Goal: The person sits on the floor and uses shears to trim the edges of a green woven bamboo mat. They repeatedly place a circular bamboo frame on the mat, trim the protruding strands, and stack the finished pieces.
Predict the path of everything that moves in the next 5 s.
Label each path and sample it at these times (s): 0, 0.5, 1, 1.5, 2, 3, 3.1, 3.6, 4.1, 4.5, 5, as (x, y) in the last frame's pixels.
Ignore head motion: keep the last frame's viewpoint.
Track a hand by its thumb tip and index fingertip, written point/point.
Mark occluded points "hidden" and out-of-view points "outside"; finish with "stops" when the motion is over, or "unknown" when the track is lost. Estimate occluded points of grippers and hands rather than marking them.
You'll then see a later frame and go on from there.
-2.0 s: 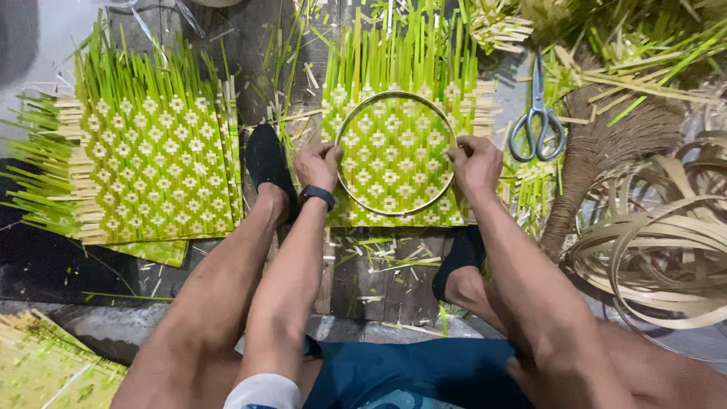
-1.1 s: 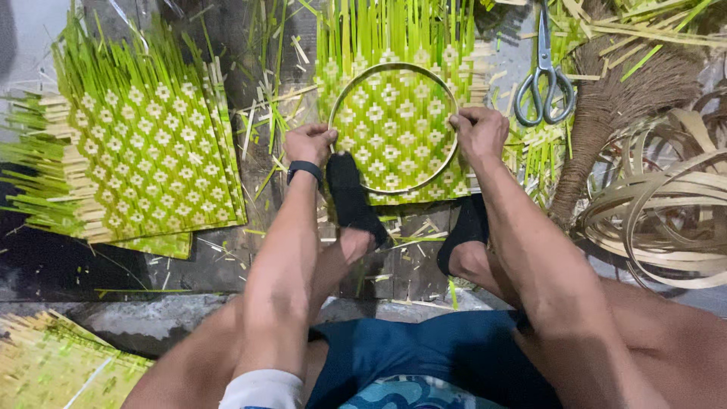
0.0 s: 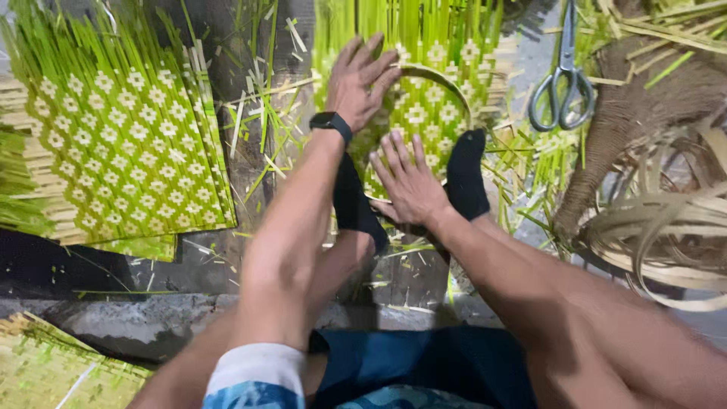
green patterned woven bamboo mat: (407, 125) (408, 120) (414, 122) (414, 124) (409, 137) (410, 138) (409, 135) (411, 140) (411, 140) (408, 142) (402, 146)
left hand: (391, 73)/(388, 52) (391, 58)/(389, 53) (395, 60)/(391, 57) (395, 71)/(389, 59) (402, 65)/(395, 74) (408, 65)/(389, 89) (409, 62)/(390, 87) (410, 61)/(391, 85) (407, 62)/(387, 80) (381, 48)/(376, 52) (343, 94)/(346, 112)
right hand: (371, 206)/(371, 151) (374, 200)/(371, 163) (367, 192)/(361, 161) (378, 174)/(367, 147) (421, 82)/(420, 67) (447, 78)/(446, 89) (450, 82)/(453, 87) (461, 76)/(463, 97) (458, 81)/(453, 101) (419, 75)/(422, 73) (349, 82)/(373, 88)

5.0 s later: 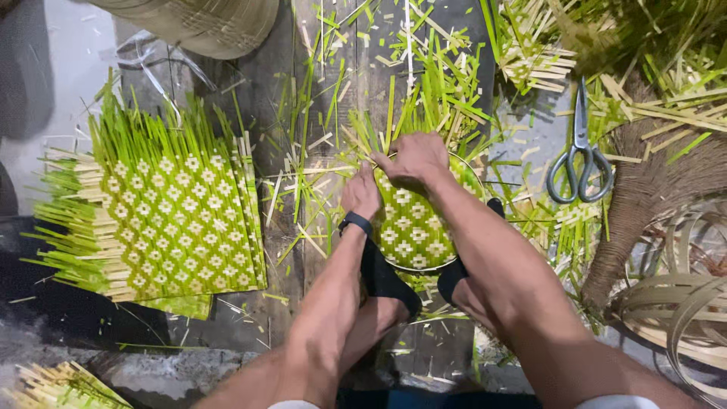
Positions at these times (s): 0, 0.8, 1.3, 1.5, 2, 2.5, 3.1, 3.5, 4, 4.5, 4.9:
thin bamboo hoop: (427, 211) (408, 211) (421, 243) (421, 243) (446, 184) hidden hidden hidden hidden hidden (451, 220)
green patterned woven bamboo mat: (423, 212) (408, 211) (421, 243) (421, 243) (444, 188) (444, 195) (456, 205) (451, 210) (456, 215) (451, 218) (448, 219)
round wooden mold: hidden hidden hidden hidden (440, 173) (433, 188) (441, 199) (440, 203) (448, 207) (446, 210) (445, 214)
gray-handled shears: (580, 149) (580, 149) (580, 149) (580, 149) (580, 149) (578, 147) (575, 176) (527, 209) (514, 199) (519, 191) (512, 179)
left hand: (366, 162)/(369, 176) (351, 165)/(356, 182) (313, 189)/(320, 197) (343, 193)/(343, 193) (335, 169)/(353, 173) (469, 200)/(402, 166) (463, 223)/(433, 161) (473, 218)/(414, 176) (467, 235)/(442, 174) (459, 242)/(452, 178) (448, 233)/(460, 183)
right hand: (373, 157)/(395, 159) (399, 146)/(402, 136) (636, 235)/(645, 226) (509, 243)/(513, 230) (552, 163)/(524, 170) (553, 189)/(582, 175) (563, 205)/(578, 199) (518, 222)/(534, 209) (514, 210)/(534, 205) (531, 202)/(548, 189) (525, 186)/(540, 176)

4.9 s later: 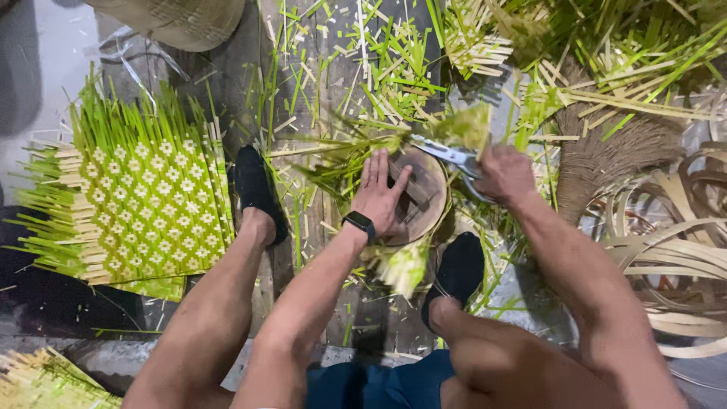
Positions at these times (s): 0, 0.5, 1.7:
thin bamboo hoop: (398, 195) (395, 199) (382, 203)
green patterned woven bamboo mat: (394, 194) (387, 193) (377, 195)
round wooden mold: (400, 195) (398, 200) (383, 205)
gray-handled shears: (463, 161) (446, 160) (459, 161)
left hand: (405, 213)/(412, 165) (424, 203)/(387, 171) (393, 228)/(401, 195)

